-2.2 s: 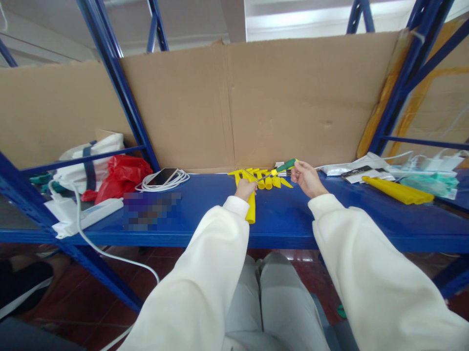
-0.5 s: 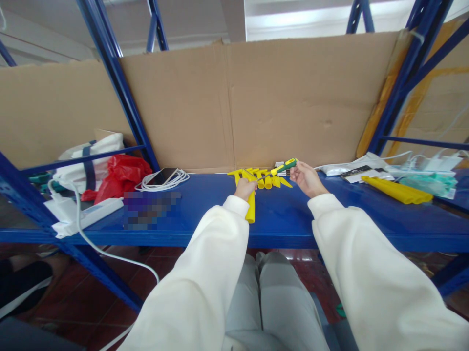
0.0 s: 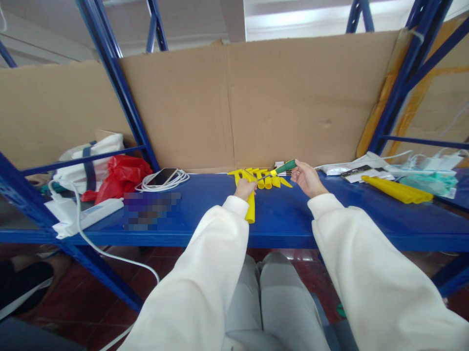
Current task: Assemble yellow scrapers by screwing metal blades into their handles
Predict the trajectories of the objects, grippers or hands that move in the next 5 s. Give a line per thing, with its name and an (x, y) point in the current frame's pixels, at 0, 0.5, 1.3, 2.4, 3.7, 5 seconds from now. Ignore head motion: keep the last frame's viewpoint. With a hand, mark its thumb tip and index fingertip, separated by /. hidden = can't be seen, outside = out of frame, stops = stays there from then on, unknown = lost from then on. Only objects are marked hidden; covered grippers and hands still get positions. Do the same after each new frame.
green and yellow screwdriver: (281, 169) (281, 169) (281, 171) (280, 169) (281, 171) (285, 179)
right hand: (289, 154)/(298, 165) (286, 157)/(293, 164) (288, 157)/(295, 165) (287, 158)/(294, 165) (285, 157)/(297, 167) (286, 165)/(296, 171)

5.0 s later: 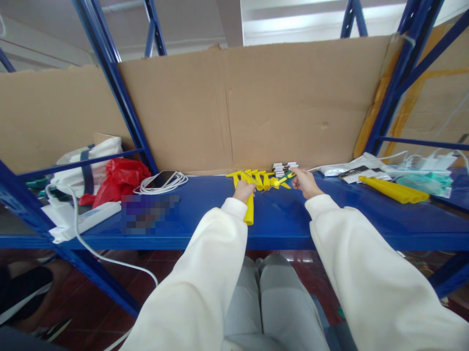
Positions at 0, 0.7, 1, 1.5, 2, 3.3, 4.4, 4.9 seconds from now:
green and yellow screwdriver: (283, 180) (278, 190) stops
yellow plastic scraper handle: (250, 204) (250, 203) (253, 198) (257, 192) (262, 186) (266, 187) stops
right hand: (284, 166)/(294, 172) (303, 184)/(300, 180) (305, 186)/(298, 181) (304, 187)/(296, 181) (299, 186)/(290, 180) (274, 186)/(275, 187) (273, 185)/(275, 184) (270, 187)/(272, 177)

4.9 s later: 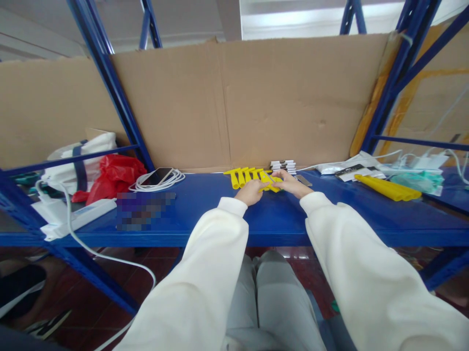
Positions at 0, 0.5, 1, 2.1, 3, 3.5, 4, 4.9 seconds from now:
yellow plastic scraper handle: (266, 183) (266, 183) (264, 179) (256, 191) (255, 197) (256, 197) (257, 198) (252, 192)
left hand: (259, 191)/(270, 185) (260, 188)/(272, 181) (257, 191)/(273, 178) (265, 182)/(260, 163) (267, 185)/(263, 175) (268, 187)/(264, 174) (270, 190)/(268, 174) (259, 179)/(254, 168)
right hand: (267, 185)/(270, 176) (270, 177)/(273, 175) (269, 180)/(273, 182) (296, 183)/(293, 183) (292, 188)/(287, 188) (272, 174)/(276, 175) (266, 176)/(273, 173) (277, 192)/(277, 186)

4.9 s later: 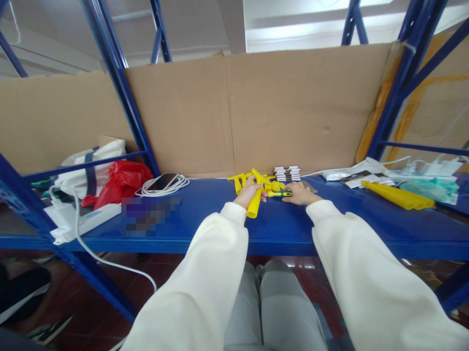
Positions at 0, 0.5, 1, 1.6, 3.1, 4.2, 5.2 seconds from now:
green and yellow screwdriver: (278, 194) (283, 184) (291, 176) (290, 177) (287, 174) stops
left hand: (262, 184)/(258, 174) (263, 187)/(258, 175) (266, 192)/(261, 182) (266, 193)/(261, 182) (265, 193)/(263, 186) (266, 194)/(261, 182) (263, 188)/(257, 173)
right hand: (281, 197)/(281, 192) (284, 171)/(289, 179) (304, 157)/(300, 168) (301, 159)/(300, 169) (295, 157)/(300, 169) (297, 157)/(304, 168) (292, 159)/(298, 169)

